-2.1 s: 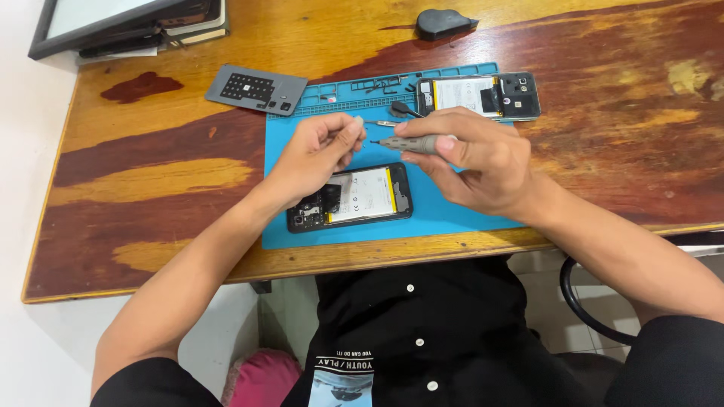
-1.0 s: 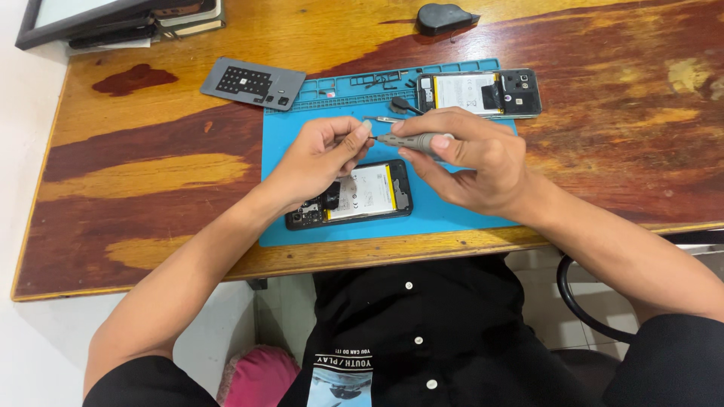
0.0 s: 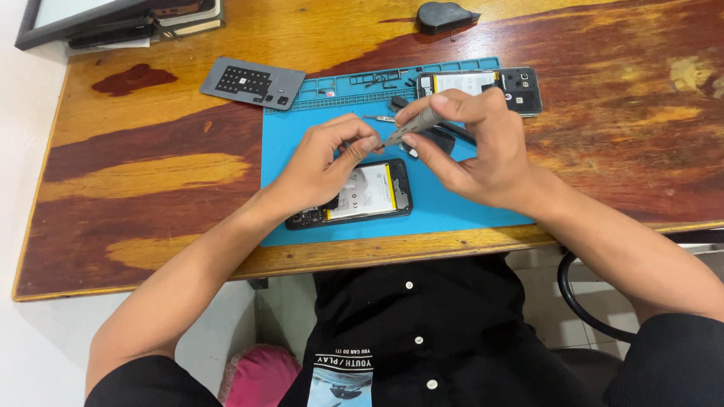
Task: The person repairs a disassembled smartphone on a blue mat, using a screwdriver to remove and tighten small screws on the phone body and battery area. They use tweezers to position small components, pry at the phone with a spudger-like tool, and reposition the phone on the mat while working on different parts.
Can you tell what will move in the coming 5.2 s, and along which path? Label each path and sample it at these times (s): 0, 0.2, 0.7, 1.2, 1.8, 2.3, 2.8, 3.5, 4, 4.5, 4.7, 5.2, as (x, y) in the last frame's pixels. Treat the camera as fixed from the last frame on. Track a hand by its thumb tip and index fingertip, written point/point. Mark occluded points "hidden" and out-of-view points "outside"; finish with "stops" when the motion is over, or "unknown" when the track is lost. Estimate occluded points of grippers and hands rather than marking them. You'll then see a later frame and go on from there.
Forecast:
gray precision screwdriver: (415, 124) (412, 124) (420, 120) (413, 131) (503, 104) (497, 108) (487, 119) (530, 80) (553, 67) (594, 52) (597, 51) (591, 57)
gray phone back cover: (252, 84) (252, 84) (252, 84) (259, 78) (296, 46) (284, 32) stops
left hand: (376, 143)/(378, 146) (387, 176)/(389, 158) (401, 185)/(405, 156) (344, 123)/(347, 108) (405, 116)/(408, 106) (397, 81)/(380, 89) (430, 128)/(419, 124) (450, 169)/(439, 157) (433, 111)/(422, 122) (426, 74)/(429, 104) (420, 66)/(424, 103) (434, 79)/(440, 108)
right hand: (407, 139)/(433, 94) (407, 139)/(417, 100) (417, 141)/(420, 105) (425, 148)/(408, 115) (505, 135)/(492, 85) (490, 131)/(516, 103) (483, 152)/(487, 114) (510, 103)/(536, 37) (527, 93)/(605, 11) (565, 85)/(696, 1) (566, 83)/outside (556, 92)/(681, 15)

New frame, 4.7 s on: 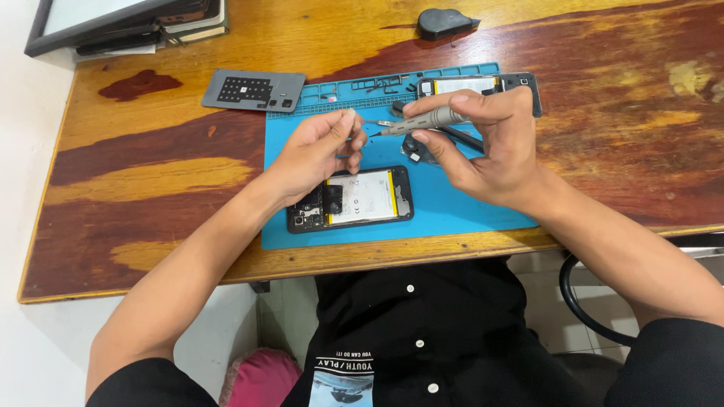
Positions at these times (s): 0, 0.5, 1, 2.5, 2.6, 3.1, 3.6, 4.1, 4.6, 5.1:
gray precision screwdriver: (424, 121) (420, 124) (416, 125) (420, 120) (419, 120) (417, 123) (420, 124) (419, 124) (419, 122) (410, 137)
left hand: (349, 114)/(355, 138) (359, 122)/(368, 141) (358, 120)/(364, 140) (361, 123)/(368, 141) (362, 123)/(369, 143) (362, 123)/(369, 145) (365, 125)/(371, 148) (365, 124)/(370, 148) (372, 132)/(374, 146) (397, 211)/(404, 179)
right hand: (421, 135)/(456, 100) (415, 140)/(447, 109) (409, 142)/(442, 115) (416, 133)/(452, 104) (415, 135)/(453, 104) (415, 136)/(447, 106) (415, 137)/(450, 108) (415, 138)/(450, 110) (419, 134)/(448, 101) (408, 157)/(403, 119)

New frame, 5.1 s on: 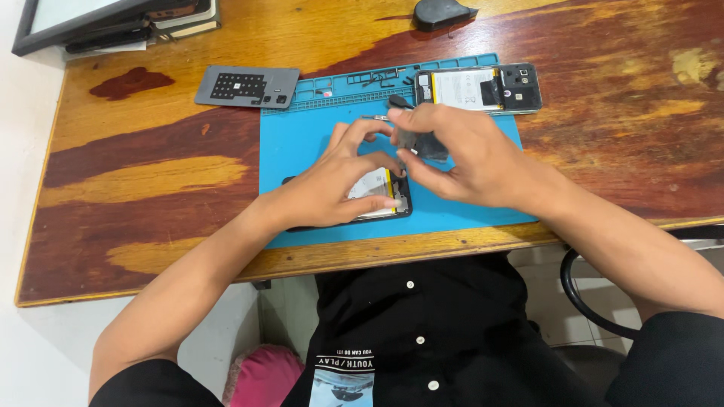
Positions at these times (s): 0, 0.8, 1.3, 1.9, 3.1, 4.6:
gray precision screwdriver: (403, 137) (400, 158) (401, 155) (408, 150) (414, 124) (416, 157)
left hand: (392, 210)/(399, 177) (395, 216)/(403, 179) (392, 205)/(396, 161) (344, 145)/(345, 129) (366, 134)/(370, 149) (387, 212)/(412, 189)
right hand: (402, 156)/(396, 119) (412, 174)/(397, 146) (406, 178)/(399, 145) (416, 174)/(415, 144) (415, 139)/(437, 103) (416, 173)/(413, 144)

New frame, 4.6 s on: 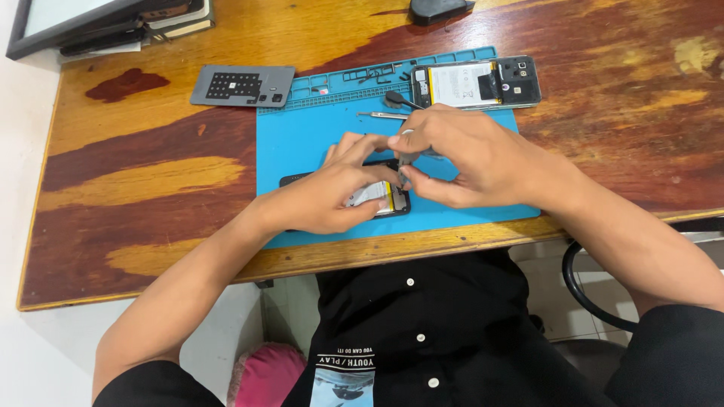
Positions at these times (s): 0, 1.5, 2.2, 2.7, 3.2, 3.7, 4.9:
gray precision screwdriver: (406, 158) (410, 161) (411, 162) (413, 171) (440, 171) (394, 174) (387, 190)
left hand: (381, 211)/(405, 188) (393, 204)/(414, 185) (391, 202)/(409, 181) (368, 155)/(394, 130) (334, 115)/(337, 100) (331, 110)/(326, 104) (351, 159)/(353, 163)
right hand: (406, 174)/(402, 146) (420, 179)/(403, 150) (422, 178)/(405, 153) (424, 193)/(409, 161) (409, 184)/(440, 136) (392, 187)/(388, 145) (383, 207)/(385, 170)

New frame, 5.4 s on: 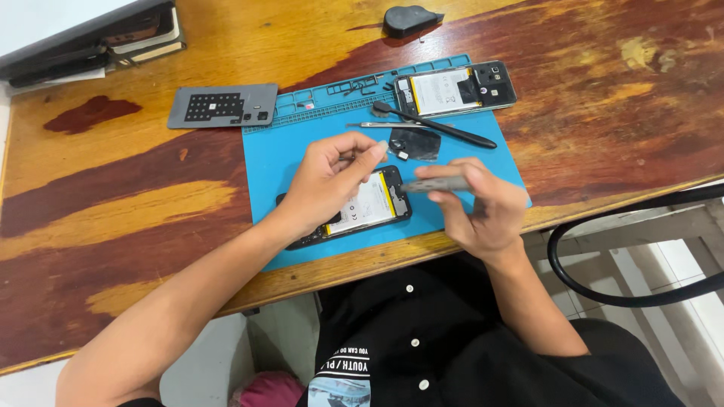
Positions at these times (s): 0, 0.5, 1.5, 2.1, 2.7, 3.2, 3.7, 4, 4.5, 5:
gray precision screwdriver: (439, 183) (444, 194) (445, 187) (436, 192) (423, 199) (419, 200) (421, 199) (420, 201) (416, 201) (425, 196)
left hand: (379, 154)/(384, 161) (382, 154)/(388, 170) (393, 157)/(397, 169) (391, 243)/(397, 219) (390, 239)/(399, 219) (391, 240)/(400, 219) (391, 239)/(399, 218) (393, 240)/(399, 218) (349, 141)/(359, 138) (341, 138)/(346, 126)
right hand: (429, 188)/(465, 158) (439, 198)/(482, 196) (439, 192)/(486, 181) (423, 202)/(456, 180) (416, 207)/(435, 188) (420, 205)/(430, 189) (423, 205)/(430, 188) (422, 208)/(431, 192) (418, 213)/(428, 195) (425, 207)/(440, 185)

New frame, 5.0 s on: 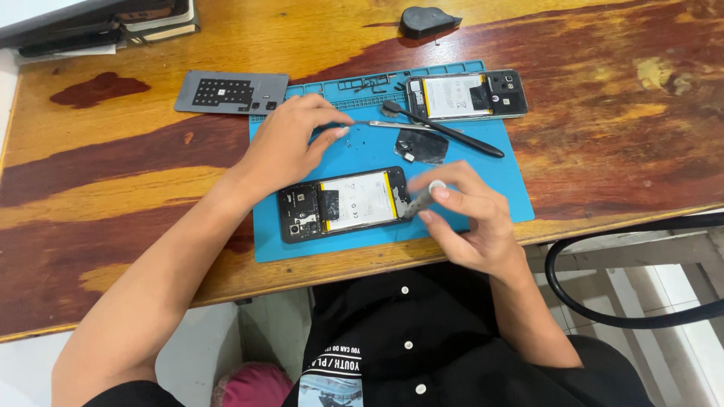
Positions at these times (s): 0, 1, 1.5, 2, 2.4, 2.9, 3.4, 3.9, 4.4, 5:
gray precision screwdriver: (422, 199) (437, 200) (429, 200) (428, 204) (446, 198) (469, 184) (469, 184) (464, 182) (464, 172) (463, 174)
left hand: (344, 134)/(349, 123) (348, 114)/(336, 117) (387, 147)/(377, 148) (396, 169)/(399, 167) (394, 162)/(397, 170) (394, 164)/(392, 183) (396, 167)/(396, 182) (399, 168)/(397, 182) (390, 197)/(385, 179) (360, 218)/(363, 212)
right hand: (421, 210)/(438, 188) (423, 213)/(455, 187) (418, 214)/(444, 189) (412, 215)/(440, 190) (432, 208)/(483, 188) (463, 186)/(527, 190) (463, 187)/(525, 192) (457, 187)/(516, 191) (458, 178)/(514, 173) (456, 182)/(511, 169)

